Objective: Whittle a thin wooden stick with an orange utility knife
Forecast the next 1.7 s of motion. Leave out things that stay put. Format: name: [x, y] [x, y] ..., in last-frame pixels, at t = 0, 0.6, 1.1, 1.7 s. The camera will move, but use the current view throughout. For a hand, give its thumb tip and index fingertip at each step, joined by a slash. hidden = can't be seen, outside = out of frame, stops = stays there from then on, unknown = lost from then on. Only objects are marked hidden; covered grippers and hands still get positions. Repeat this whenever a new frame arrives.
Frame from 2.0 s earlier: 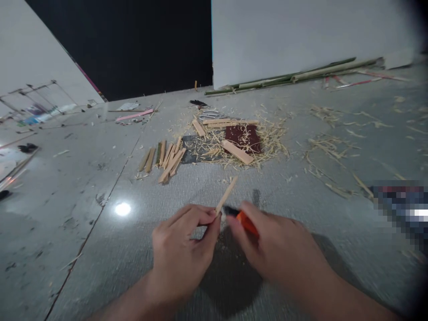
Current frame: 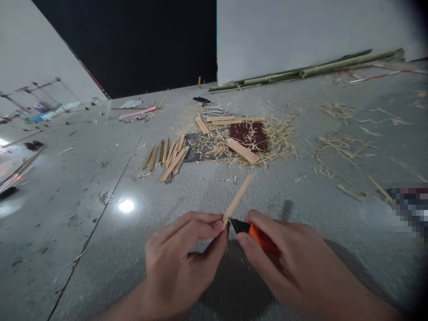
thin wooden stick: [237, 199] [252, 210] stops
orange and black utility knife: [262, 240] [301, 219] [309, 217] [310, 217]
left hand: [219, 223]/[223, 238] [224, 230]/[227, 249] [221, 225]/[227, 223] [224, 223]/[229, 218]
right hand: [235, 235]/[250, 248] [266, 187]/[267, 209] [272, 191]/[273, 203] [271, 188]/[278, 204]

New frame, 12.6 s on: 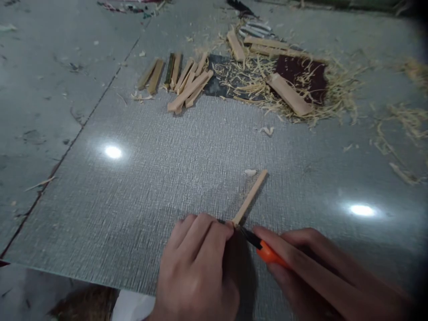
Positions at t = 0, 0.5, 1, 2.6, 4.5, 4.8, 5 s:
thin wooden stick: [249, 199] [250, 198] [249, 199] [248, 197] [261, 205] [257, 207] [261, 215]
left hand: [217, 233]/[234, 244] [217, 233]/[234, 243] [220, 232]/[233, 247] [218, 237]/[235, 244] [226, 231]/[235, 232] [214, 225]/[227, 228] [221, 216]/[225, 217]

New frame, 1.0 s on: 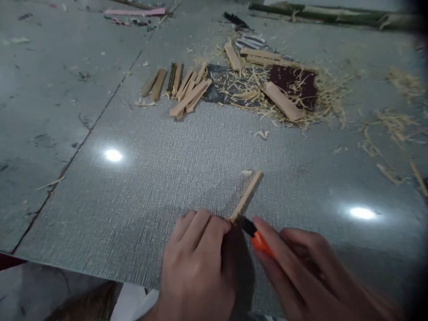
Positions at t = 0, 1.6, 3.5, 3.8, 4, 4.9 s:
thin wooden stick: [245, 197] [245, 195] [257, 202] [252, 203] [255, 209] [269, 182]
orange and black utility knife: [263, 246] hidden hidden hidden hidden [369, 228]
left hand: [219, 228]/[231, 242] [217, 233]/[233, 239] [225, 227]/[232, 228] [213, 221]/[225, 223] [220, 211]/[223, 212] [269, 174]/[270, 180]

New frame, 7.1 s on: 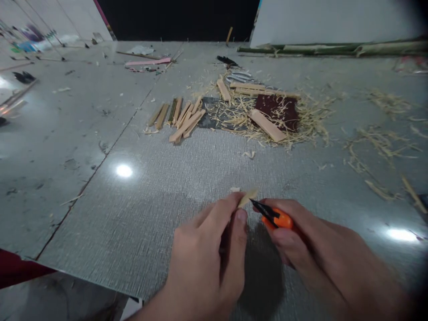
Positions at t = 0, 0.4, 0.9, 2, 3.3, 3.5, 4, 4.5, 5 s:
thin wooden stick: [245, 200] [244, 200] [247, 200] [246, 203] [251, 204] [253, 207] [266, 230] [268, 233] [268, 251]
orange and black utility knife: [281, 223] [288, 226] [288, 228] [286, 230] [304, 251] [324, 251] [325, 254] [327, 257] [319, 257]
left hand: [243, 216]/[250, 197] [242, 214]/[243, 193] [237, 219]/[240, 195] [237, 217]/[241, 199] [240, 217]/[256, 202] [245, 216]/[259, 219] [271, 248]/[283, 248] [279, 255]/[276, 252] [272, 247]/[268, 238]
right hand: [266, 225]/[252, 217] [268, 225]/[257, 207] [265, 225]/[246, 200] [270, 227]/[251, 204] [273, 228]/[258, 231] [284, 209]/[265, 191] [268, 241]/[269, 196] [267, 240]/[272, 195] [262, 231]/[263, 199]

